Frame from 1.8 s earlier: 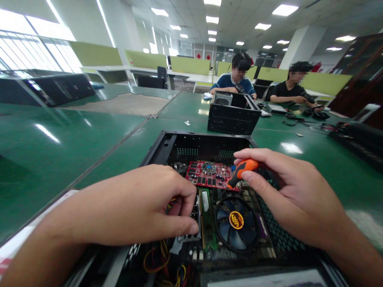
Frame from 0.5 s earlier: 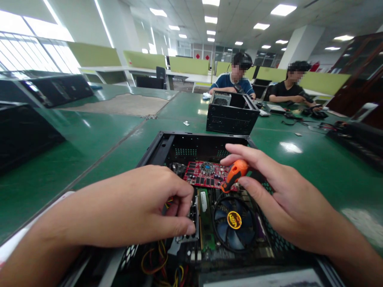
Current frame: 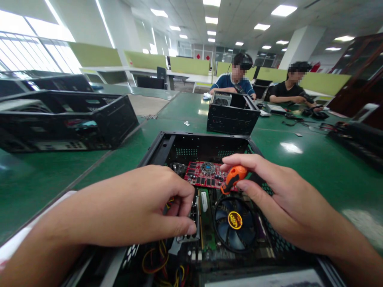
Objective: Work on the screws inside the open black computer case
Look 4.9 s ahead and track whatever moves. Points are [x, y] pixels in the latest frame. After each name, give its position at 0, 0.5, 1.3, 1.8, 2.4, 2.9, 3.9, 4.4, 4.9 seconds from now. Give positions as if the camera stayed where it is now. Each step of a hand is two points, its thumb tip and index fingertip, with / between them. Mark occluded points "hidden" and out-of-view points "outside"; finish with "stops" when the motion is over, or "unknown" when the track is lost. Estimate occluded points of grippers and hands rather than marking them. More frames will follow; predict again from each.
orange and black screwdriver: [231, 180] [234, 216] [240, 233] [241, 231] [237, 170] [236, 178] [237, 218] [240, 227] [240, 169]
left hand: [189, 228]/[172, 231] [186, 229]/[171, 233] [189, 228]/[173, 233] [185, 233]/[171, 233] [182, 233]/[168, 235] [178, 233]/[168, 234] [183, 231]/[170, 234] stops
right hand: [238, 180]/[216, 167] [231, 218]/[209, 203] [225, 264]/[235, 242] [218, 259]/[233, 236] [242, 169]/[227, 162] [237, 174]/[226, 176] [235, 224]/[216, 213] [228, 238]/[212, 226] [247, 167]/[232, 160]

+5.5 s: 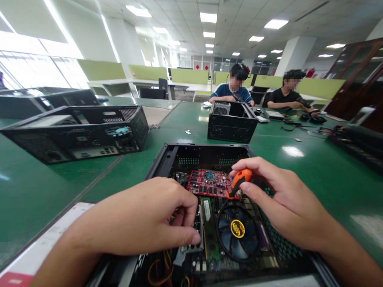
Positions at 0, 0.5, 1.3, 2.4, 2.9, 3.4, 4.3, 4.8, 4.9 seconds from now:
orange and black screwdriver: [236, 184] [240, 187] [238, 226] [235, 224] [237, 183] [235, 186] [236, 228] [242, 235] [240, 234]
right hand: [241, 182]/[228, 177] [236, 185]/[234, 190] [233, 227]/[218, 220] [236, 227]/[216, 217] [242, 182]/[229, 174] [241, 183]/[227, 177] [234, 237]/[217, 222] [223, 251]/[227, 238] [228, 244]/[218, 235]

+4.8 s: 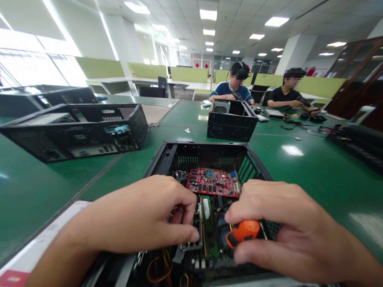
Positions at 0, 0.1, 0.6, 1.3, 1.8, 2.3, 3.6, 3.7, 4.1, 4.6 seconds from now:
orange and black screwdriver: [240, 233] [238, 232] [237, 231] [236, 185] [234, 186] [240, 196] [236, 182] [235, 183] [234, 185] [234, 186]
right hand: [221, 249]/[225, 235] [227, 242]/[216, 233] [224, 248]/[224, 235] [239, 182]/[222, 173] [237, 182]/[220, 176] [242, 193]/[228, 189] [241, 183]/[226, 177] [240, 181]/[226, 177] [239, 184]/[225, 180] [240, 184]/[218, 167]

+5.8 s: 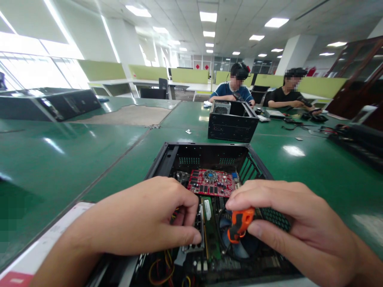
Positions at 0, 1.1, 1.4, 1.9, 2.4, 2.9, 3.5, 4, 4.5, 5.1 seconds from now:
orange and black screwdriver: [238, 226] [246, 234] [238, 188] [237, 187] [237, 187] [238, 191] [236, 187] [236, 187] [241, 191] [239, 225]
right hand: [241, 226]/[225, 222] [228, 252]/[242, 233] [244, 188]/[223, 178] [243, 185]/[223, 178] [244, 185]/[224, 178] [237, 188]/[225, 188] [244, 183]/[223, 176] [243, 183]/[224, 178] [245, 187]/[230, 177] [238, 229]/[221, 223]

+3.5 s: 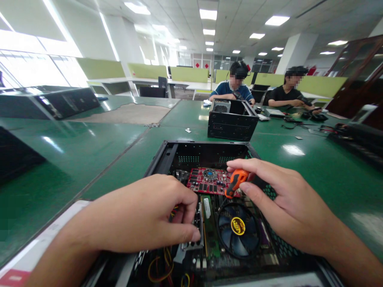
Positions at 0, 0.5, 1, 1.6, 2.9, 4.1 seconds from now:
orange and black screwdriver: [234, 184] [234, 184] [239, 188] [237, 222] [235, 185] [240, 199]
right hand: [242, 180]/[222, 173] [241, 180]/[222, 175] [243, 184]/[228, 174] [236, 225]/[219, 220] [239, 183]/[222, 176] [240, 196]/[222, 188]

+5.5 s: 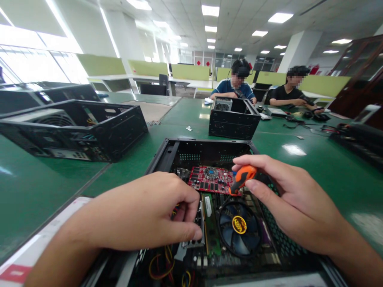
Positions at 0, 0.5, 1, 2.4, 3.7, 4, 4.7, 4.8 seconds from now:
orange and black screwdriver: [239, 181] [240, 186] [242, 188] [240, 217] [246, 203] [242, 222] stops
right hand: [246, 178]/[228, 168] [239, 182]/[229, 184] [238, 185]/[231, 184] [238, 218]/[217, 201] [246, 202]/[231, 192] [241, 228]/[225, 218] stops

